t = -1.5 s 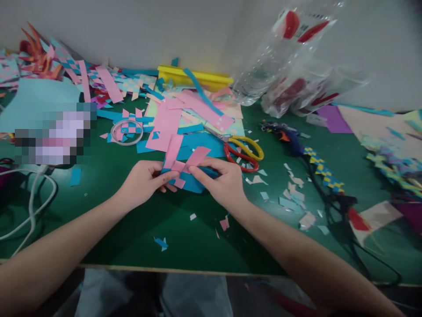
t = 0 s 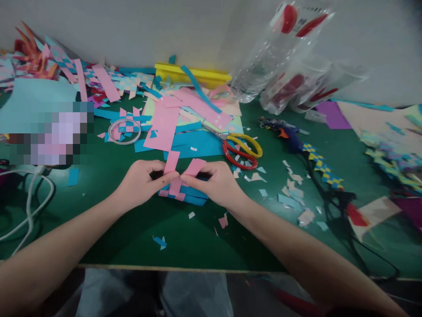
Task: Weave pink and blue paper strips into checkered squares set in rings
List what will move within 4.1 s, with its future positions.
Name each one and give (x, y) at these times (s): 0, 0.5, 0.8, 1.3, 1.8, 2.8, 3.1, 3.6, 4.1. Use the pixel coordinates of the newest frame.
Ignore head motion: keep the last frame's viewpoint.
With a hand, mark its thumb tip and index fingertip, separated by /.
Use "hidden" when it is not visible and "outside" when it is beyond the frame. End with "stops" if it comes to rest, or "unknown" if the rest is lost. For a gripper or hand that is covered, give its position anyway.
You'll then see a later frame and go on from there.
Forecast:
pink and blue woven paper piece: (179, 182) (174, 170) (174, 167) (179, 180) (181, 184) (187, 185) (179, 183) (182, 159) (166, 153)
left hand: (177, 173)/(170, 183) (171, 165)/(169, 164) (166, 158)/(165, 157) (175, 169)/(176, 167) (182, 176)/(180, 171) (184, 185)/(180, 153) (182, 185)/(174, 148) (163, 158)/(170, 159) (161, 158)/(163, 148)
right hand: (180, 178)/(181, 180) (182, 175)/(182, 158) (188, 177)/(181, 167) (189, 185)/(184, 181) (182, 187)/(183, 181) (187, 190)/(185, 186) (189, 195)/(193, 189) (185, 165)/(195, 144) (165, 158)/(181, 135)

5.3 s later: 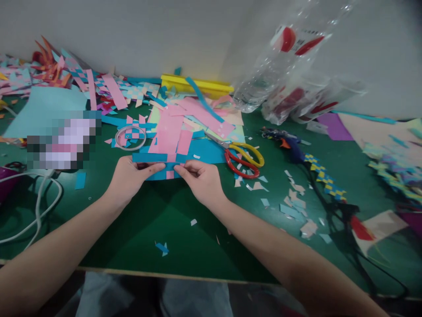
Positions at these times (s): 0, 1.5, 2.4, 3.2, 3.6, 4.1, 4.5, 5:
pink and blue woven paper piece: (170, 163) (173, 162) (174, 158) (175, 161) (186, 147) (173, 153) (173, 158) (171, 157)
left hand: (166, 165)/(161, 162) (163, 164)/(160, 162) (162, 160)/(160, 158) (163, 160)/(161, 159) (177, 173)/(174, 163) (166, 162)/(168, 154) (167, 164)/(169, 156) (162, 159)/(163, 155)
right hand: (174, 165)/(184, 178) (174, 166)/(189, 179) (175, 160)/(186, 175) (175, 164)/(199, 176) (188, 156)/(188, 162) (179, 165)/(178, 159) (190, 155)/(183, 162) (195, 153)/(185, 152)

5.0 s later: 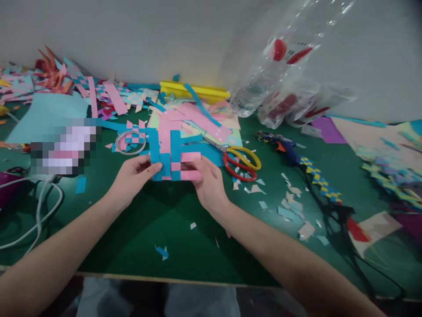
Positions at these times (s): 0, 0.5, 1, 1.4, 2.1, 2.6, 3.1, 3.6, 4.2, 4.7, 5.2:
pink and blue woven paper piece: (170, 162) (166, 164) (168, 165) (166, 162) (166, 167) (168, 168) (175, 174) (174, 174) (178, 177) (178, 178) (175, 175)
scissors with red and yellow handles: (231, 156) (231, 156) (230, 155) (239, 141) (214, 170) (217, 166) (214, 169) (214, 168) (212, 170) (213, 169) (218, 166)
left hand: (162, 163)/(163, 159) (156, 159)/(159, 165) (159, 160)/(158, 167) (156, 157)/(155, 164) (156, 160)/(157, 161) (156, 159)/(156, 160) (166, 167)/(167, 169) (165, 165)/(167, 167) (171, 172)/(172, 174) stops
right hand: (193, 157)/(184, 157) (239, 148)/(238, 126) (232, 163)/(236, 154) (239, 155)/(250, 140) (211, 183)/(218, 159) (216, 180)/(224, 155) (213, 182)/(219, 158) (215, 181)/(221, 158) (214, 181)/(216, 160) (216, 177)/(218, 161) (214, 179)/(223, 156)

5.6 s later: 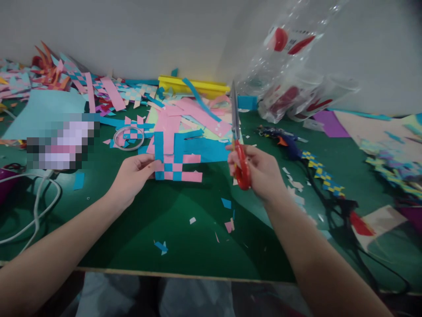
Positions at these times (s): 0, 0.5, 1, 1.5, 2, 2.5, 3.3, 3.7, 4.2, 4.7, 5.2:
pink and blue woven paper piece: (171, 166) (172, 166) (169, 165) (169, 165) (169, 166) (169, 166) (168, 166) (173, 170) (176, 174) stops
scissors with red and yellow handles: (238, 145) (225, 153) (240, 147) (232, 151) (240, 148) (243, 152) (215, 162) (211, 167) stops
short blue paper strip offcut: (246, 102) hidden hidden hidden (238, 108) (249, 108) hidden hidden hidden hidden hidden
left hand: (165, 162)/(164, 166) (167, 163)/(165, 166) (163, 160)/(165, 155) (164, 160)/(165, 161) (163, 161)/(165, 161) (163, 160)/(164, 162) (163, 159)/(163, 159) (167, 165)/(167, 162) (170, 168)/(170, 166) stops
right hand: (229, 156)/(226, 151) (214, 168)/(218, 152) (253, 141)/(214, 166) (232, 154)/(216, 163) (254, 148)/(216, 156) (255, 147)/(215, 160) (211, 175)/(221, 153) (211, 177)/(217, 157) (211, 178)/(216, 156) (210, 179)/(214, 159) (212, 178)/(214, 162)

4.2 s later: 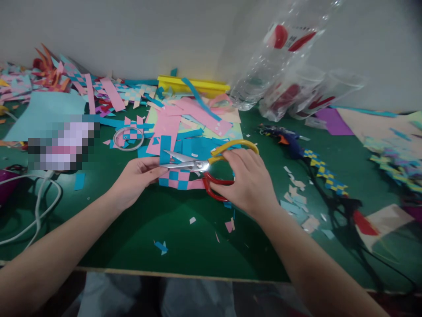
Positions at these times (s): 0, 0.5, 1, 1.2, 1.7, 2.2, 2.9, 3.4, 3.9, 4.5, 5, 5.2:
pink and blue woven paper piece: (175, 173) (175, 175) (174, 176) (174, 176) (172, 171) (168, 167) (189, 190) (194, 179) (185, 189) (171, 172) (161, 161) (160, 161)
scissors with red and yellow handles: (210, 167) (209, 169) (209, 170) (209, 170) (218, 159) (221, 150) (220, 152) (220, 152) (220, 152) (218, 153) (238, 140) (229, 143)
left hand: (169, 168)/(169, 165) (169, 169)/(170, 166) (169, 169)/(171, 164) (168, 168)/(170, 167) (165, 165)/(165, 165) (161, 160)/(161, 160) (173, 199)/(188, 200) (169, 176)/(180, 156) (181, 178)/(183, 179) (162, 160)/(163, 162) (152, 152)/(154, 154) (151, 151)/(152, 153)
right hand: (210, 177)/(215, 155) (209, 179)/(213, 158) (211, 177)/(213, 162) (213, 176)/(214, 164) (218, 169)/(223, 156) (223, 160)/(230, 146) (211, 171)/(190, 198) (203, 182)/(200, 183) (198, 186)/(194, 186) (220, 162)/(227, 157) (228, 155)/(234, 145) (225, 162)/(232, 149)

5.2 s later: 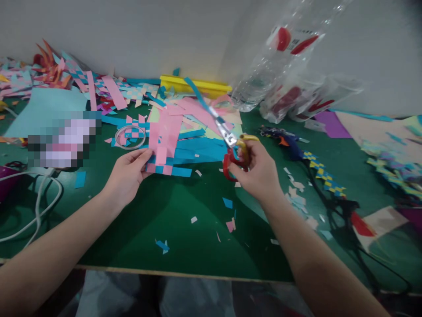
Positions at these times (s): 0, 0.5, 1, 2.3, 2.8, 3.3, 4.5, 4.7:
pink and blue woven paper piece: (163, 159) (158, 154) (167, 160) (181, 171) (178, 170) (171, 163) (177, 172) (177, 172)
scissors with red and yellow handles: (232, 144) (221, 156) (215, 164) (211, 164) (211, 163) (236, 150) (208, 168) (208, 168)
left hand: (154, 150)/(155, 151) (147, 146)/(149, 145) (159, 151)/(160, 151) (174, 165)/(176, 163) (172, 163)/(171, 166) (165, 157)/(165, 156) (171, 164)/(169, 154) (171, 165)/(168, 153)
right hand: (227, 162)/(234, 149) (214, 173)/(229, 150) (212, 176)/(225, 154) (211, 176)/(221, 155) (214, 175)/(219, 159) (228, 164)/(229, 152) (207, 180)/(216, 159) (208, 180)/(217, 160)

